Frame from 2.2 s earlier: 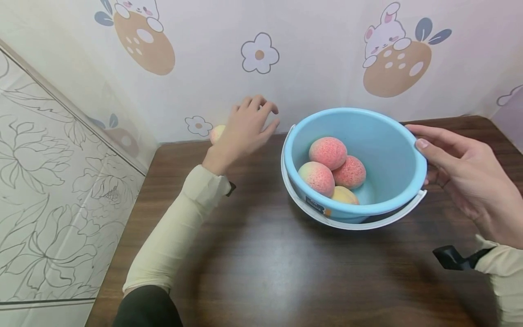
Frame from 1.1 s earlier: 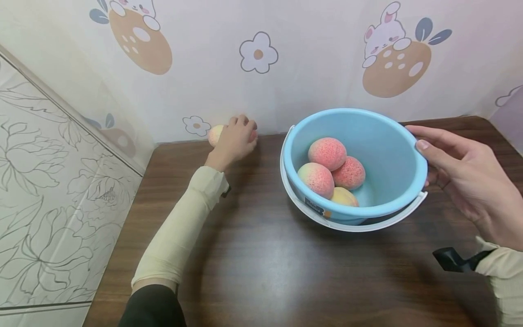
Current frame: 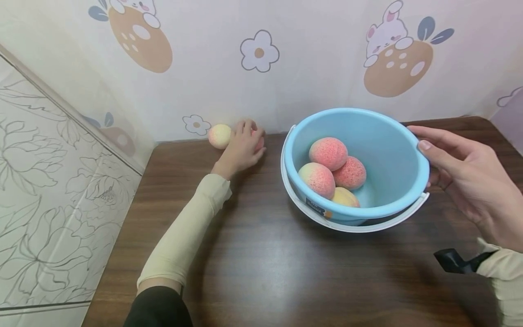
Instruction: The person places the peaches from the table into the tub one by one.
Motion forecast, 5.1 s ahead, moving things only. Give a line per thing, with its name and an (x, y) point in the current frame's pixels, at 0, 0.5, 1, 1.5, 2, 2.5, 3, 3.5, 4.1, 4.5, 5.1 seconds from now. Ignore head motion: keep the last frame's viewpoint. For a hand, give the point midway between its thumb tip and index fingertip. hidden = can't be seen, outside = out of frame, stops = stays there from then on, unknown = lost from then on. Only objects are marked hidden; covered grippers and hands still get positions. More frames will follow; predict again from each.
pink peach: (256, 141) (256, 141) (254, 138) (255, 136) (254, 137) (255, 136) (257, 133) (262, 127) (277, 122) (292, 122) (332, 139)
left hand: (272, 141) (269, 141) (266, 137) (270, 133) (267, 134) (269, 132) (269, 128) (275, 121) (293, 114) (312, 116) (355, 136)

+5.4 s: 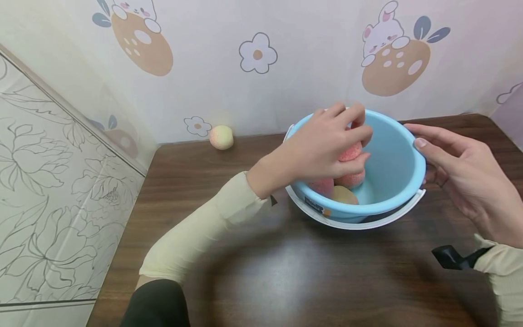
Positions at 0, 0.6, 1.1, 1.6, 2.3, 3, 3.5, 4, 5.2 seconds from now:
pink peach: (348, 148) (365, 167) (371, 181) stops
left hand: (370, 149) (391, 175) (385, 166) (368, 153) (343, 136) (302, 124) (281, 123) (271, 123) (240, 128)

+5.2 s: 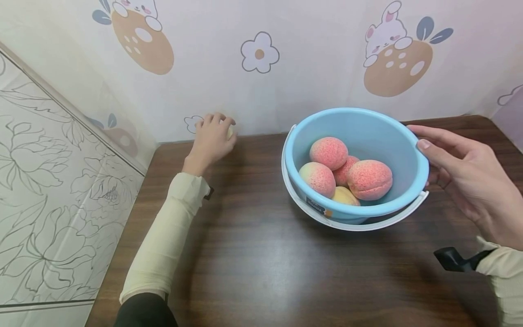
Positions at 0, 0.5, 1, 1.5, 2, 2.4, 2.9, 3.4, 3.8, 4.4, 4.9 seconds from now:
pale yellow peach with pink blush: (224, 134) (224, 135) (224, 136) (223, 136) (224, 139) (226, 139) (231, 135) (240, 130) (251, 126) (272, 123) (303, 130)
left hand: (241, 128) (240, 133) (239, 135) (238, 137) (238, 140) (238, 139) (244, 131) (254, 121) (267, 115) (288, 114) (323, 124)

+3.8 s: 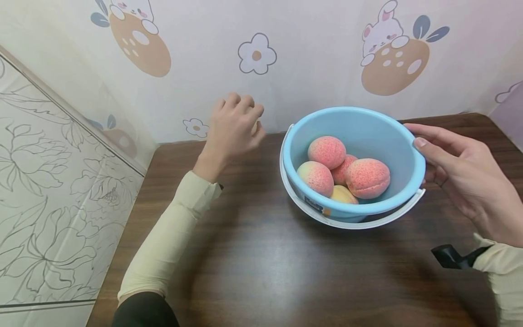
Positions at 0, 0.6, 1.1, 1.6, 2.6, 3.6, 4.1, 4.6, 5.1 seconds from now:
pale yellow peach with pink blush: (249, 126) (269, 123) (300, 129) (336, 145) (361, 177) (351, 187) stops
light blue plastic tub with white handle: (353, 165) (353, 165) (353, 165) (353, 165) (353, 165) (352, 165) (348, 165) (331, 166) (307, 165)
left hand: (265, 115) (286, 114) (321, 123) (356, 145) (387, 187) (334, 154) (285, 137) (274, 142) (259, 149)
right hand: (420, 137) (420, 137) (419, 137) (421, 137) (421, 137) (420, 137) (412, 136) (392, 136) (364, 132)

